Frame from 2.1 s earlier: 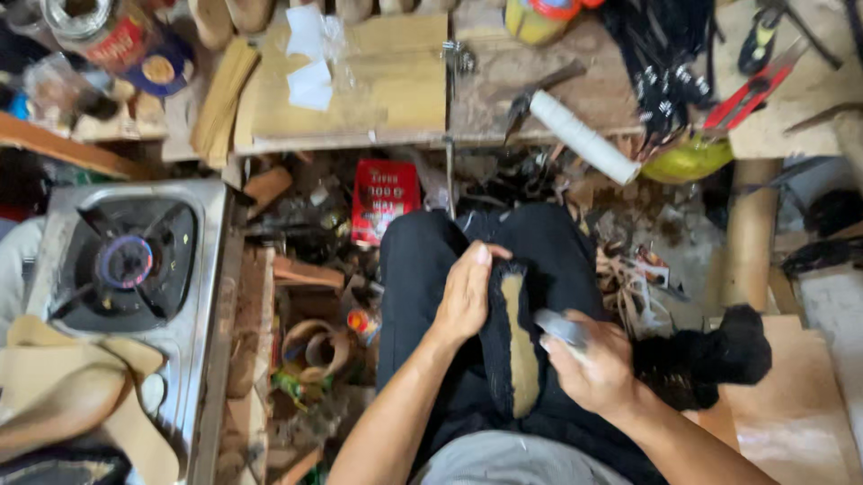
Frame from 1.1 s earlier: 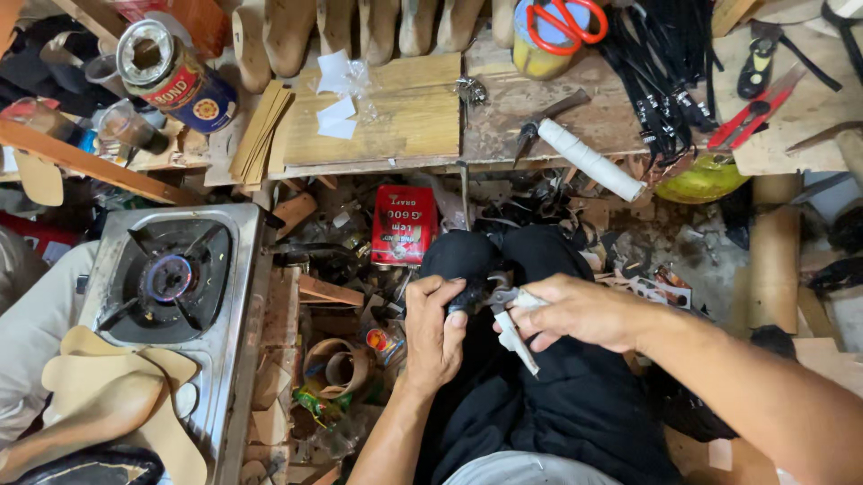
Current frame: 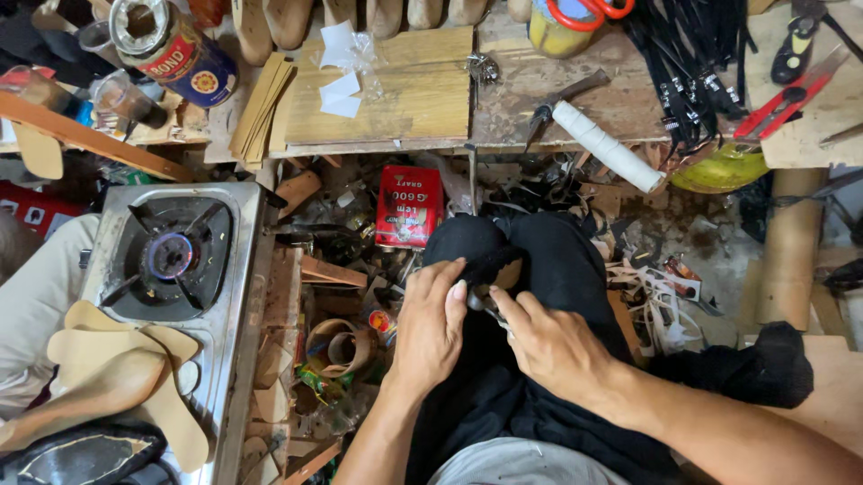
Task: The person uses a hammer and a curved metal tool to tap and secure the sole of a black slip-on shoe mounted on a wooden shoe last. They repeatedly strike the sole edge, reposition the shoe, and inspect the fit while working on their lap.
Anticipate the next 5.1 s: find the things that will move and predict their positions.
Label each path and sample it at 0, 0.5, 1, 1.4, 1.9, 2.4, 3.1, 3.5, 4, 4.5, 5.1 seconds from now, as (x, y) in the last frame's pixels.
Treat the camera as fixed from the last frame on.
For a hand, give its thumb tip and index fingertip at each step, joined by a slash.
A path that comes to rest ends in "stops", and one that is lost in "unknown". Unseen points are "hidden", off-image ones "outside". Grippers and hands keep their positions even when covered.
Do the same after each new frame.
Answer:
black mesh shoe on wooden last: (488, 276) (487, 281) (488, 282) (473, 286) (507, 274) (510, 266) stops
hammer with white-wrapped handle: (591, 136) (591, 136) (591, 136) (591, 136) (591, 136) (591, 136) (574, 122) (529, 297) (524, 305) (556, 324) (542, 302)
metal pincers with white handles: (491, 306) (485, 323) (497, 333) (538, 383) (590, 424) stops
left hand: (460, 290)/(461, 262) (461, 297)/(464, 272) (464, 304)/(466, 275) (426, 298)/(436, 272) (449, 270)/(464, 255) (450, 264)/(464, 251) (476, 303)/(463, 262) (477, 297)/(451, 250) stops
right hand: (510, 331)/(495, 288) (497, 345)/(487, 307) (503, 349)/(497, 328) (549, 395)/(534, 370) (484, 291)/(481, 271) (482, 288)/(472, 274) (587, 155)/(589, 117) (533, 317)/(545, 317) (518, 334)/(522, 318) (528, 358)/(526, 331) (538, 321)/(552, 314)

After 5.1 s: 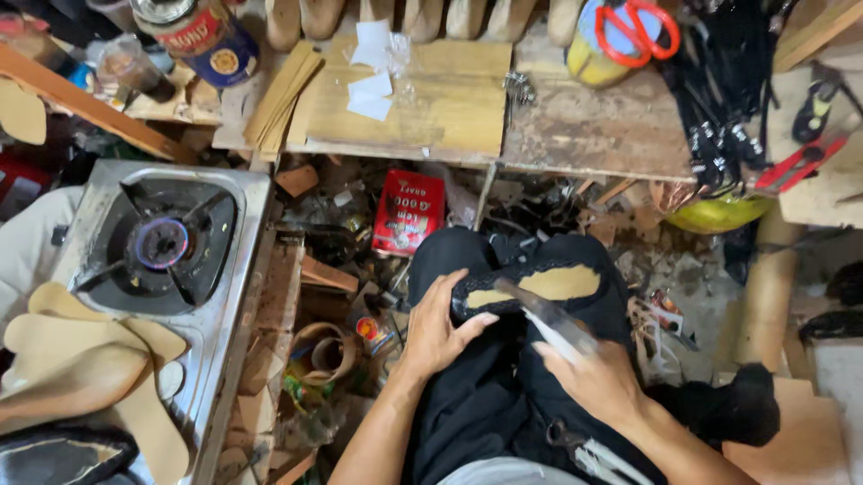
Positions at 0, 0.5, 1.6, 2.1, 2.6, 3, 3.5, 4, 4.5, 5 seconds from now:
black mesh shoe on wooden last: (529, 288) (526, 293) (517, 284) (518, 283) (518, 288) (565, 361) (571, 370) (578, 354) (589, 328) (589, 328)
hammer with white-wrapped handle: (556, 333) (603, 309) (633, 157) stops
thin black strap with buckle: hidden hidden hidden hidden hidden hidden hidden (729, 152) (749, 154) outside
left hand: (492, 320)/(464, 270) (488, 324)/(463, 279) (478, 320)/(452, 277) (478, 319)/(456, 276) (476, 324)/(454, 282) (536, 427)/(540, 354) (580, 442)/(560, 372) (565, 409)/(559, 350) (709, 177)/(730, 122) (725, 172)/(735, 111)
right hand: (553, 352)/(567, 346) (587, 336)/(596, 320) (649, 311)/(645, 303) (614, 358)/(600, 345) (610, 357)/(599, 342) (708, 286)/(700, 273) (684, 139)/(708, 130) (723, 107)/(716, 118) (753, 100)/(735, 107) outside

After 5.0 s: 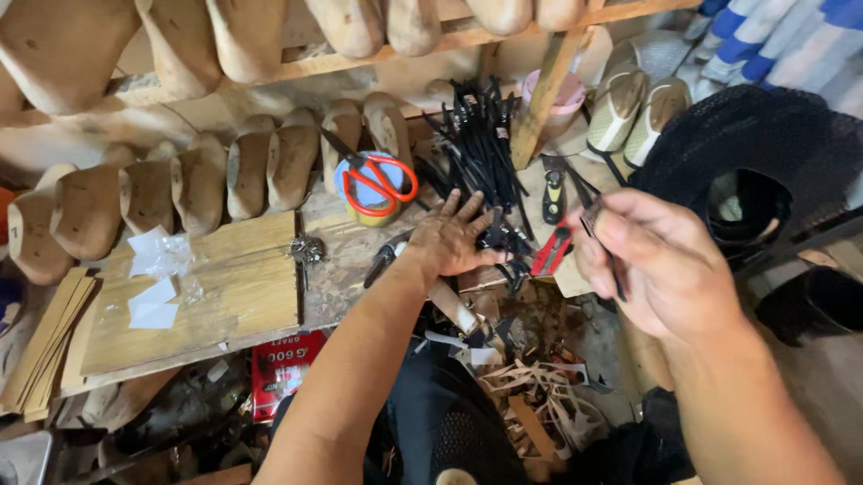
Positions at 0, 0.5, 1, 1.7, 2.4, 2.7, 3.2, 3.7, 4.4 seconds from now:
black mesh shoe on wooden last: (465, 451) (465, 451) (465, 451) outside outside outside outside outside outside
thin black strap with buckle: (597, 229) (467, 475) outside outside outside outside outside outside outside
left hand: (509, 261)/(500, 205) (439, 472)/(458, 458) outside outside outside outside outside outside outside
right hand: (610, 225)/(582, 223) outside outside outside outside outside outside outside outside

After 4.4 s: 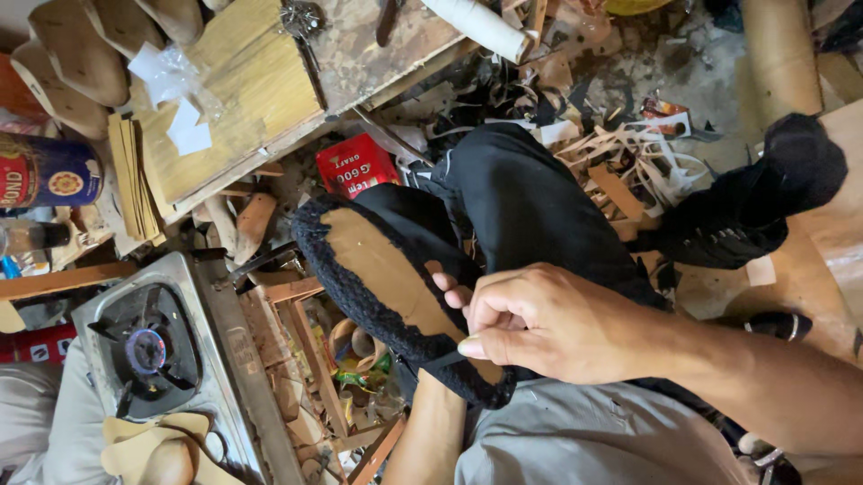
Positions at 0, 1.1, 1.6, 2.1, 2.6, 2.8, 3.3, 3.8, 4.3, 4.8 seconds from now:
black mesh shoe on wooden last: (398, 299) (426, 265) (505, 229) (537, 229) (531, 260) (455, 229) (439, 246) (436, 257) (443, 246) (437, 217)
hammer with white-wrapped handle: (469, 19) (469, 19) (469, 19) (469, 19) (469, 19) (469, 19) (469, 19) (469, 19) (469, 19) outside
thin black strap with buckle: (429, 364) (428, 301) (497, 262) (532, 268) (508, 325) hidden hidden hidden hidden hidden
left hand: (411, 292)/(434, 279) (400, 286)/(400, 265) (462, 270)/(474, 264) (488, 274)/(483, 264) (468, 321)/(474, 268) (428, 293)/(386, 249) (435, 291)/(400, 245) (437, 289)/(403, 244) (442, 285)/(406, 246) (426, 258)/(390, 221)
right hand: (470, 350)/(497, 342) (510, 294)/(500, 274) (549, 261)/(513, 222) (595, 266)/(542, 234) (535, 344)/(512, 260) (512, 288)/(502, 263) (433, 289)/(424, 278) (429, 276)/(421, 270) (439, 268)/(434, 230) (449, 53)/(439, 6)

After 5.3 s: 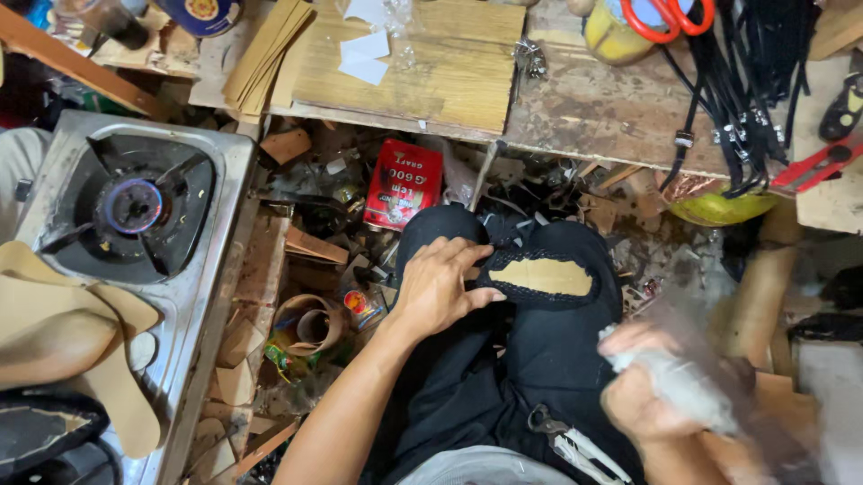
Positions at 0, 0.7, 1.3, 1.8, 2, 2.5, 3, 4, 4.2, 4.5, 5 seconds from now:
hammer with white-wrapped handle: (681, 384) (550, 327) (556, 340) (564, 325) (566, 323) (569, 320) (577, 313) (621, 274) (619, 279) (613, 286) (614, 285)
tan cardboard strip: hidden hidden hidden (263, 35) (262, 27) (233, 25) (89, 223) (535, 268) (535, 275) (529, 284) (525, 285)
left hand: (497, 300)/(486, 249) (498, 315)/(482, 245) (375, 157)/(368, 145) (246, 63)/(223, 71) (257, 60)/(222, 56) (259, 89)/(228, 105) (123, 266)/(96, 277) (437, 271)/(433, 244) (438, 282)/(449, 252) (452, 285)/(456, 252) (474, 282)/(458, 257)
right hand: (632, 372)/(639, 358) (542, 361)/(552, 339) (539, 356)/(554, 337) (545, 347)/(567, 311) (547, 344)/(566, 309) (548, 343)/(567, 312) (552, 336)/(566, 319) (585, 282)/(600, 267) (584, 287)/(598, 272) (578, 293)/(595, 279) (577, 295)/(596, 281)

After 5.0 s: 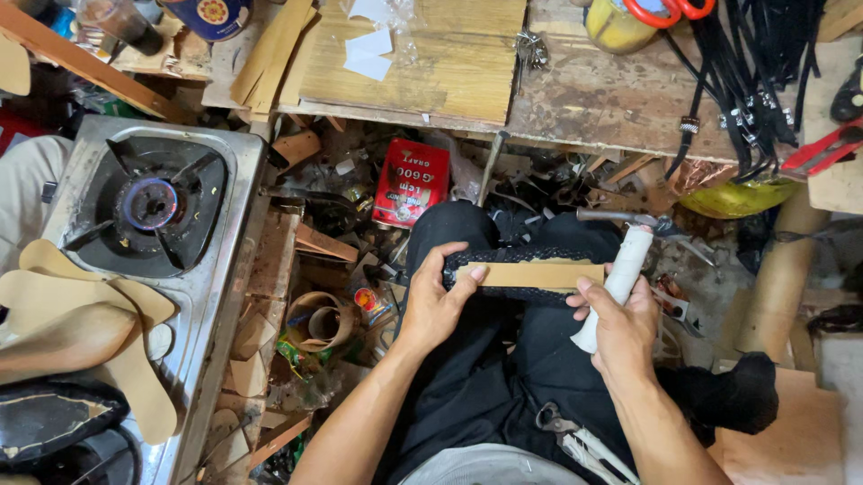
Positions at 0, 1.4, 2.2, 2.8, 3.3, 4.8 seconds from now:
black mesh shoe on wooden last: (523, 275) (529, 273) (529, 269) (535, 268) (532, 272) (559, 241)
hammer with white-wrapped handle: (622, 273) (618, 320) (542, 320) (520, 304) (588, 339) (639, 142)
left hand: (480, 271)/(464, 248) (477, 265)/(465, 245) (475, 264)/(466, 245) (445, 250)/(466, 240) (444, 258)/(467, 244) (508, 231)/(533, 230)
right hand: (585, 284)/(604, 271) (618, 350)/(622, 335) (543, 344)/(554, 322) (507, 334)/(517, 312) (549, 351)/(552, 315) (555, 281)/(571, 242)

